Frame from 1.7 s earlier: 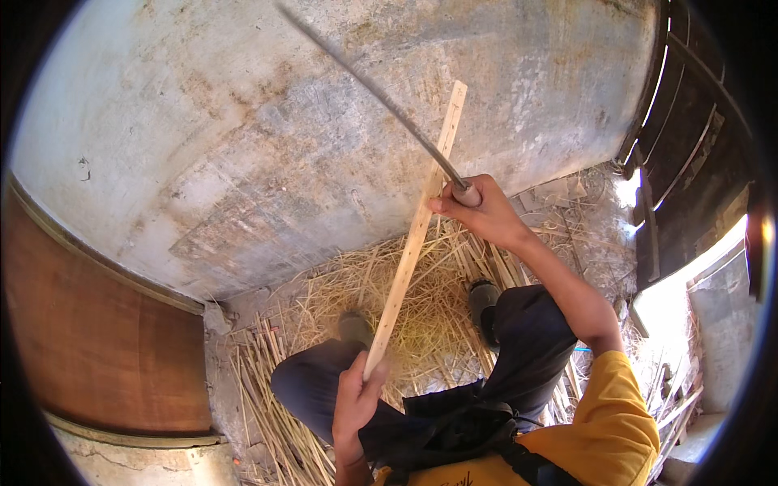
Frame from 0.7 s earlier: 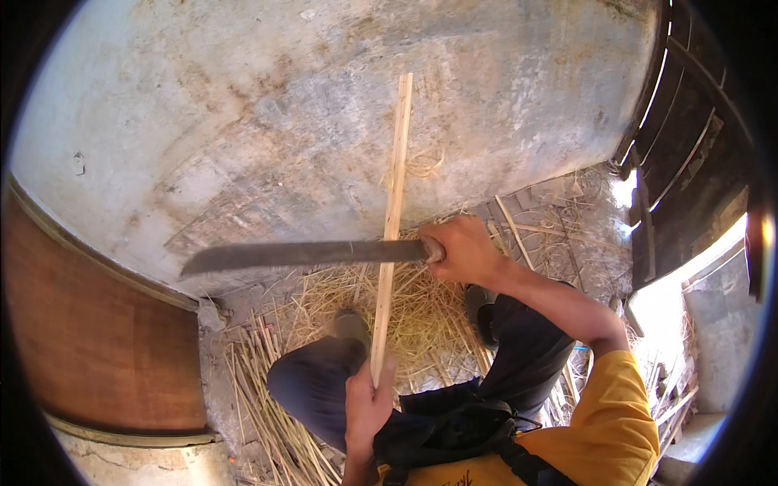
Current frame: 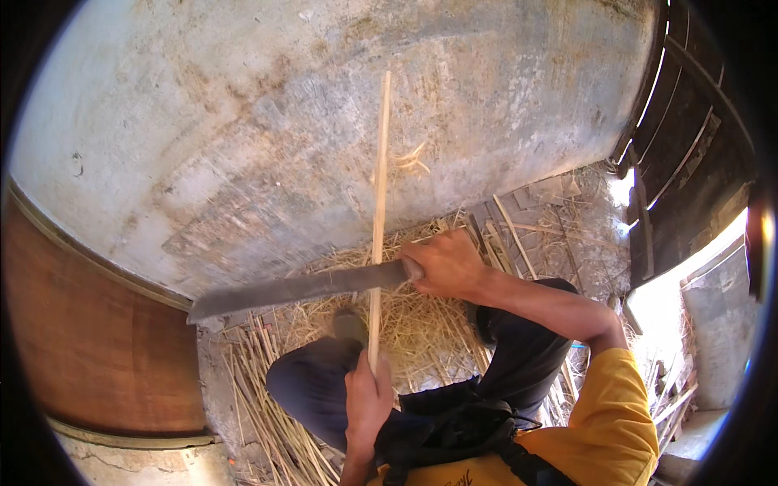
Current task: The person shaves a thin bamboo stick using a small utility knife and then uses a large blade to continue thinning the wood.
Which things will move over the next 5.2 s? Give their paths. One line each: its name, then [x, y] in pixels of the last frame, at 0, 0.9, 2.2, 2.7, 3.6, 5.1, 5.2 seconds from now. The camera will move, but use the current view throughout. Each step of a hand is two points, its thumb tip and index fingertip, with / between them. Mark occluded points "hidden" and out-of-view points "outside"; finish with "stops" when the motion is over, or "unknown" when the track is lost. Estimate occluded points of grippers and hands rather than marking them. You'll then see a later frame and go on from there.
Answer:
bamboo strip: [378, 231] [377, 231] [396, 246] [401, 268] [401, 264] [386, 239] [383, 239]
machete with wooden handle: [319, 284] [322, 245] [336, 259] [369, 180] [395, 128] [317, 277] [319, 260]
left hand: [385, 356]/[381, 361] [382, 351]/[381, 359] [388, 372]/[384, 371] [387, 382]/[382, 386] [374, 363]/[370, 366] [381, 309]/[391, 324] [377, 310]/[388, 327]
right hand: [417, 272]/[409, 259] [416, 258]/[418, 250] [431, 256]/[427, 250] [448, 207]/[448, 202] [417, 216]/[423, 223] [422, 269]/[418, 253] [424, 264]/[422, 249]

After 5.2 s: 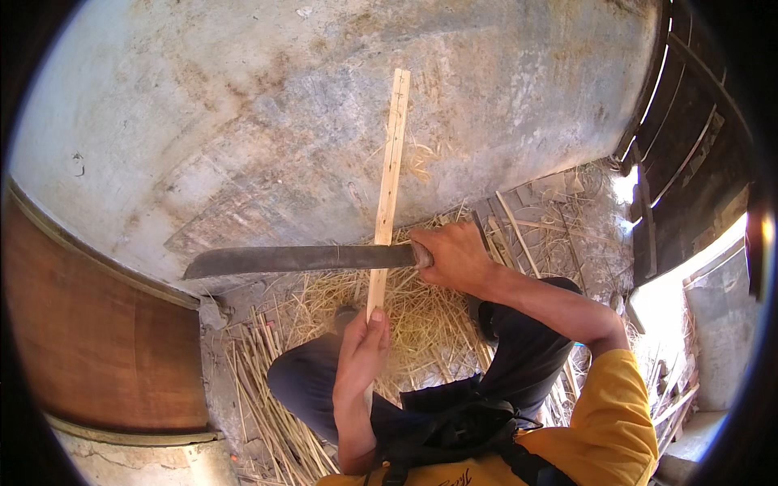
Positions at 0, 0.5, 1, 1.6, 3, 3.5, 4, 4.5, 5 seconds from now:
bamboo strip: [383, 237] [380, 234] [388, 246] [387, 263] [375, 250] [377, 259] [369, 255] [376, 267] [378, 272]
machete with wooden handle: [319, 258] [314, 252] [320, 273] [320, 247] [316, 281] [327, 219] [308, 279] [322, 207] [331, 212]
left hand: [377, 309]/[387, 326] [375, 311]/[380, 336] [382, 321]/[382, 345] [379, 342]/[378, 364] [381, 334]/[382, 343] [381, 341]/[384, 356] [373, 325]/[388, 347] [380, 333]/[386, 351] [382, 348]/[381, 356]
right hand: [425, 262]/[423, 247] [414, 259]/[420, 251] [420, 261]/[419, 254] [425, 238]/[425, 234] [414, 268]/[412, 260] [423, 235]/[424, 230] [408, 276]/[403, 264] [411, 244]/[412, 237] [422, 230]/[421, 226]

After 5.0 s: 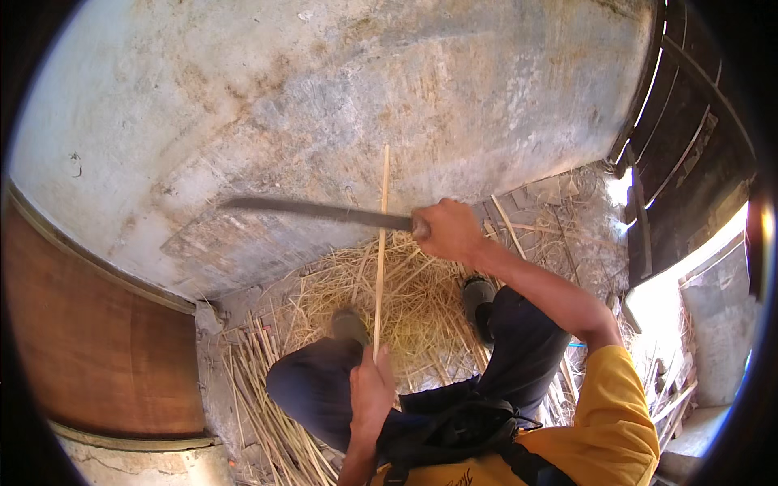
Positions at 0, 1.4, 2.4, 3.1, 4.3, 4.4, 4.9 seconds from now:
bamboo strip: [379, 273] [388, 283] [388, 275] [413, 262] [355, 230] [355, 231] [365, 224]
machete with wooden handle: [333, 213] [350, 215] [410, 114] [444, 98] [305, 245] [307, 259] [311, 189]
left hand: [383, 348]/[382, 357] [385, 360]/[378, 361] [369, 324]/[389, 349] [394, 392]/[387, 391] [366, 299]/[373, 306] [371, 291]/[373, 299] [382, 292]/[378, 293]
right hand: [423, 231]/[422, 227] [432, 231]/[430, 228] [414, 187]/[410, 193] [433, 159]/[437, 180] [398, 241]/[397, 230] [395, 250]/[389, 238] [396, 208]/[395, 205]

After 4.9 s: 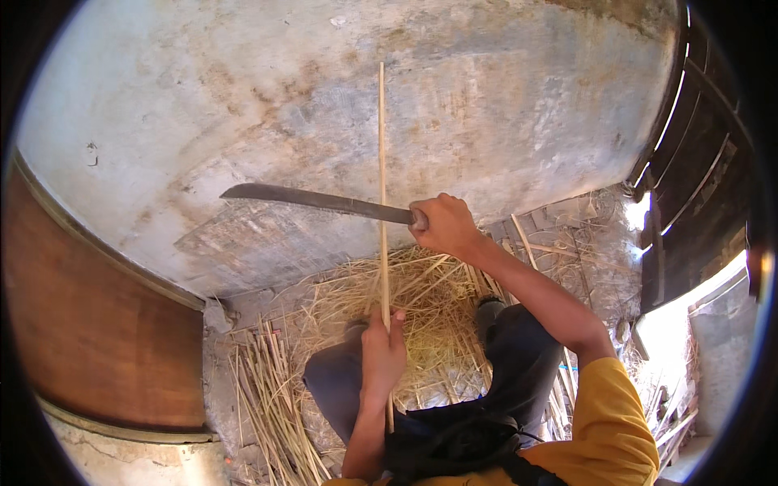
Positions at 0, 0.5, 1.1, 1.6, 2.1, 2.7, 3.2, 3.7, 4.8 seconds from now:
bamboo strip: [384, 243] [384, 243] [375, 247] [375, 245] [374, 247] [373, 249] [371, 252] [373, 274] [372, 278]
machete with wooden handle: [331, 203] [331, 184] [324, 185] [328, 158] [323, 153] [332, 138] [329, 137] [332, 170] [352, 143]
left hand: [398, 313]/[393, 313] [394, 314]/[386, 310] [389, 312]/[385, 315] [388, 311]/[384, 314] [385, 313]/[382, 314] [383, 314]/[380, 317] [380, 323]/[374, 327] [373, 390]/[361, 398] [366, 417]/[360, 422]
right hand: [417, 228]/[415, 224] [415, 208]/[413, 208] [407, 201]/[405, 201] [408, 179]/[401, 178] [402, 175]/[399, 174] [407, 166]/[405, 165] [405, 166]/[402, 165] [415, 199]/[417, 200] [432, 191]/[433, 187]

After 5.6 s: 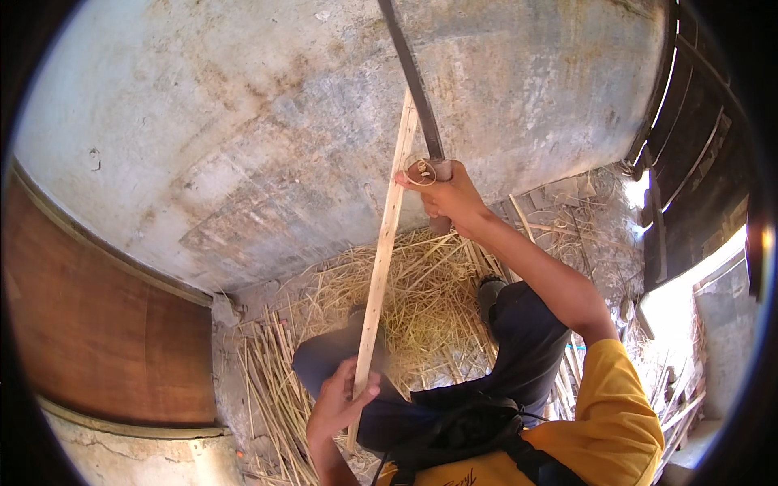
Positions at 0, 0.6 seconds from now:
bamboo strip: [382, 261] [365, 251]
machete with wooden handle: [418, 95] [348, 157]
left hand: [374, 388]/[365, 359] [372, 303]/[384, 316]
right hand: [396, 176]/[422, 188] [422, 202]/[420, 189]

